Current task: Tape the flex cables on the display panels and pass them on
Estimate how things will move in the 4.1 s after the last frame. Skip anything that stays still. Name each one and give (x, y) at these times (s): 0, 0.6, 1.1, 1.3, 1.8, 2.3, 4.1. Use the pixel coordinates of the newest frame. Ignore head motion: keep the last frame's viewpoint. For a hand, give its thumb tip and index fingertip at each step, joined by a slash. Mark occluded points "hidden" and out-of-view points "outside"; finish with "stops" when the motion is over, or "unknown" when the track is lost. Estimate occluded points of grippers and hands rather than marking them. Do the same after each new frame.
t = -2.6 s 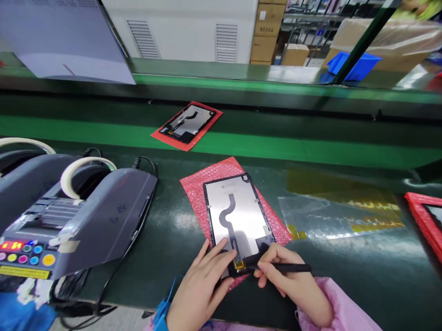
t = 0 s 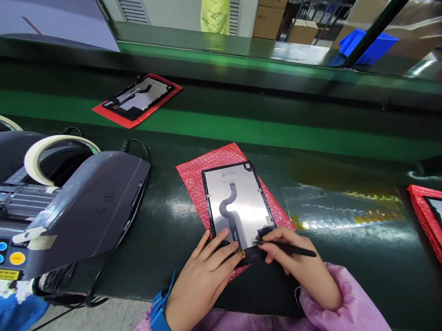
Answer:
black tweezers: (287, 247) (290, 229) (289, 245) (268, 237) (243, 205) (239, 194) outside
display panel on red bubble wrap: (435, 211) hidden hidden hidden hidden hidden outside
white tape strip: hidden hidden (177, 257) (236, 251) (223, 216) (222, 215) hidden
left hand: (225, 267)/(246, 256) (16, 320)/(92, 271) (164, 298)/(178, 272) (229, 288)/(242, 254) (241, 253)/(235, 234) (234, 252)/(237, 234) (420, 301)/(406, 288)
right hand: (266, 241)/(265, 243) (274, 230)/(271, 220) (262, 239)/(261, 233) (235, 246)/(256, 242) (219, 215)/(238, 211) (218, 198)/(232, 195) outside

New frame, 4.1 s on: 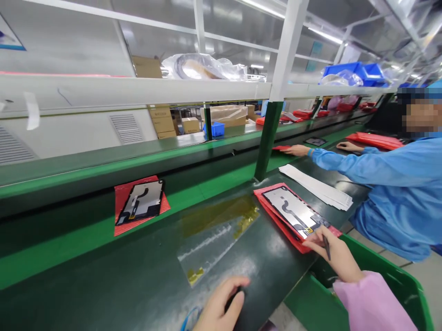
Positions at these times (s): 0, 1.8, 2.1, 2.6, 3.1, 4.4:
black tweezers: (326, 245) (173, 326) (181, 329) (192, 320) (202, 313) outside
display panel on red bubble wrap: (293, 211) outside outside stops
left hand: (245, 294)/(251, 286) outside unknown
right hand: (302, 241)/(321, 245) outside/(176, 316) outside/(182, 322) unknown

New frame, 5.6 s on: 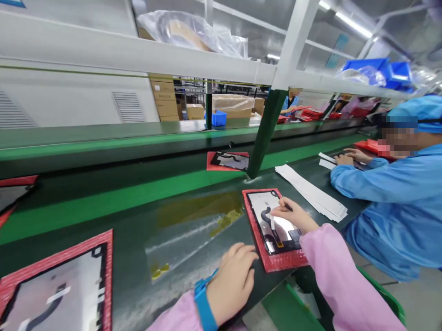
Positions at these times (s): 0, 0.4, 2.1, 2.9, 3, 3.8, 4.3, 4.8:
black tweezers: (287, 207) (279, 203) (199, 261) hidden hidden hidden (133, 284) (185, 267)
display panel on red bubble wrap: (274, 222) (274, 222) outside outside (9, 214) outside stops
display panel on red bubble wrap: (229, 161) (229, 161) (229, 161) (229, 161) (229, 161) (190, 178) (82, 293) (81, 297)
white tape strip: (272, 222) (268, 218) outside hidden hidden hidden hidden hidden
left hand: (247, 271)/(261, 261) (263, 244)/(273, 238) outside/(84, 313) outside outside unknown
right hand: (271, 211)/(287, 206) (265, 209)/(277, 206) (143, 273)/(173, 250) (71, 237)/(91, 230) (77, 194)/(87, 190) (155, 187)/(158, 181) (115, 300)/(129, 305) (159, 268)/(174, 270)

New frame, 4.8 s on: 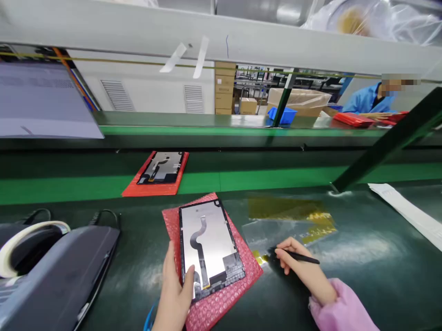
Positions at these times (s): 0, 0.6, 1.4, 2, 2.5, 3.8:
black tweezers: (298, 257) (294, 262) (297, 264) (255, 286) (240, 290) (258, 291)
small yellow tape piece: (265, 257) (265, 257) (267, 258) (218, 289) (207, 290) hidden
left hand: (189, 262)/(177, 241) (257, 278)/(264, 247) (259, 279)/(265, 252) (195, 288)/(211, 277) (191, 296)/(210, 278) (194, 317)/(203, 295)
right hand: (274, 248)/(278, 254) (271, 254)/(280, 264) (272, 252)/(280, 265) (228, 280)/(240, 293) (214, 281)/(225, 296) (236, 276)/(242, 280)

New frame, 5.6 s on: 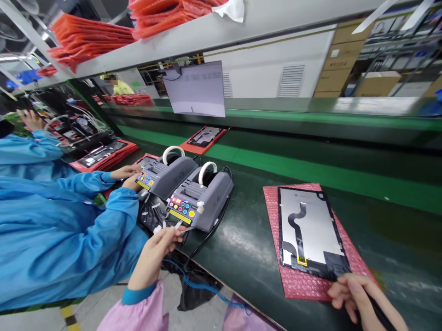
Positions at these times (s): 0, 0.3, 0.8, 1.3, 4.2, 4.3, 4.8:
black tweezers: (376, 310) (373, 295) (354, 216) (311, 206) hidden hidden hidden
white tape strip: (178, 226) (240, 255) (310, 219) (293, 218) hidden hidden hidden
left hand: (174, 227)/(180, 233) (242, 264)/(246, 264) (292, 261)/(303, 245) (300, 251)/(299, 236) unknown
right hand: (348, 279)/(337, 286) (341, 264)/(333, 270) (317, 210)/(340, 217) (291, 207)/(304, 207) outside outside outside

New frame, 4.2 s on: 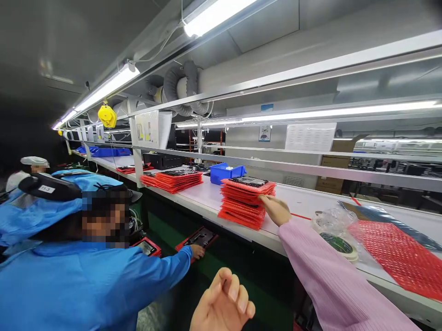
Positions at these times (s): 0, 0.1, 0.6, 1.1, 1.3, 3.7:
stack of display panels in red bubble wrap: (247, 190) (247, 189) (247, 190) (252, 188) (259, 191) hidden
left hand: (219, 285)/(226, 280) (225, 267)/(232, 263) (238, 228)/(240, 228) (249, 188)/(257, 191) (255, 184)/(260, 186) unknown
right hand: (263, 203)/(256, 202) (264, 201)/(253, 197) (250, 206)/(250, 202) (273, 192)/(269, 201) (272, 204)/(273, 212) unknown

